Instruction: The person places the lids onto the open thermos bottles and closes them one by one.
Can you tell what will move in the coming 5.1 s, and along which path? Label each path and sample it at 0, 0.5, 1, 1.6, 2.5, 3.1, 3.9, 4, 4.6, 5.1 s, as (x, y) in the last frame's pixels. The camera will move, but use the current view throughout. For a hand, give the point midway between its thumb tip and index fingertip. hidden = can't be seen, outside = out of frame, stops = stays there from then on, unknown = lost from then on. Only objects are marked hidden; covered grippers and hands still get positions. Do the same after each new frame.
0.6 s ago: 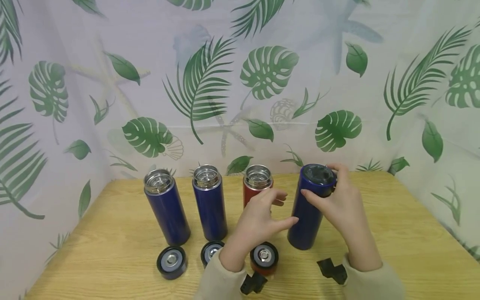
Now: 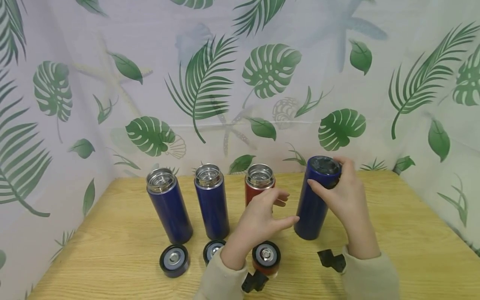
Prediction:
left hand: (297, 203) (295, 206) (280, 215) (264, 217) (260, 215) (260, 215) (261, 217) (262, 217) stops
right hand: (324, 168) (323, 171) (307, 188) (292, 204) (272, 222) (267, 231) (265, 239) (265, 240) (264, 244) (264, 248)

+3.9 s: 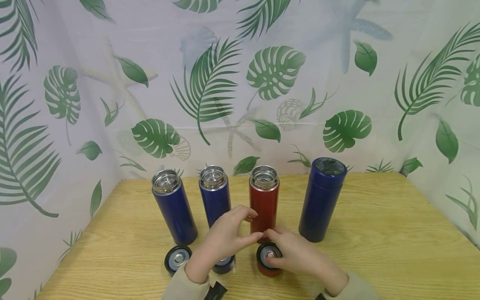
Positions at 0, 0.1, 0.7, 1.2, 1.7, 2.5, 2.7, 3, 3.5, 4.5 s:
red thermos lid: (269, 259) (269, 259) (269, 259) (268, 259) (269, 259) (271, 255) (274, 251) (280, 244) (291, 227) (290, 205)
left hand: (265, 218) (266, 219) (268, 221) (268, 222) (268, 222) (269, 223) (269, 223) (269, 223) (265, 214) (265, 193)
right hand: (269, 241) (269, 242) (268, 246) (268, 249) (270, 252) (273, 245) (275, 241) (281, 234) (289, 219) (290, 198)

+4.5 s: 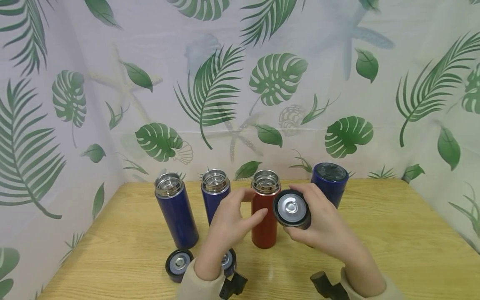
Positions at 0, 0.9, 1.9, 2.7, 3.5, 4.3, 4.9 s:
red thermos bottle: (264, 209) (264, 209) (264, 209) (265, 218) (269, 229) (271, 236) (271, 237)
red thermos lid: (292, 209) (296, 199) (302, 193) (308, 188) (308, 188) (303, 188) (296, 191)
left hand: (267, 197) (266, 186) (270, 189) (272, 198) (274, 208) (277, 206) (279, 207)
right hand: (291, 203) (299, 194) (299, 188) (311, 187) (306, 186) (303, 184) (299, 190)

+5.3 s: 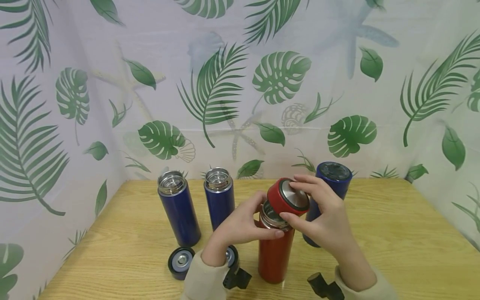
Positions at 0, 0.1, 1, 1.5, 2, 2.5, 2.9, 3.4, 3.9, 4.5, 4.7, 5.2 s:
red thermos lid: (289, 198) (287, 199) (280, 208) stops
right hand: (288, 197) (286, 198) (278, 206) (278, 207) (279, 207) (279, 207) (280, 205) (280, 203) stops

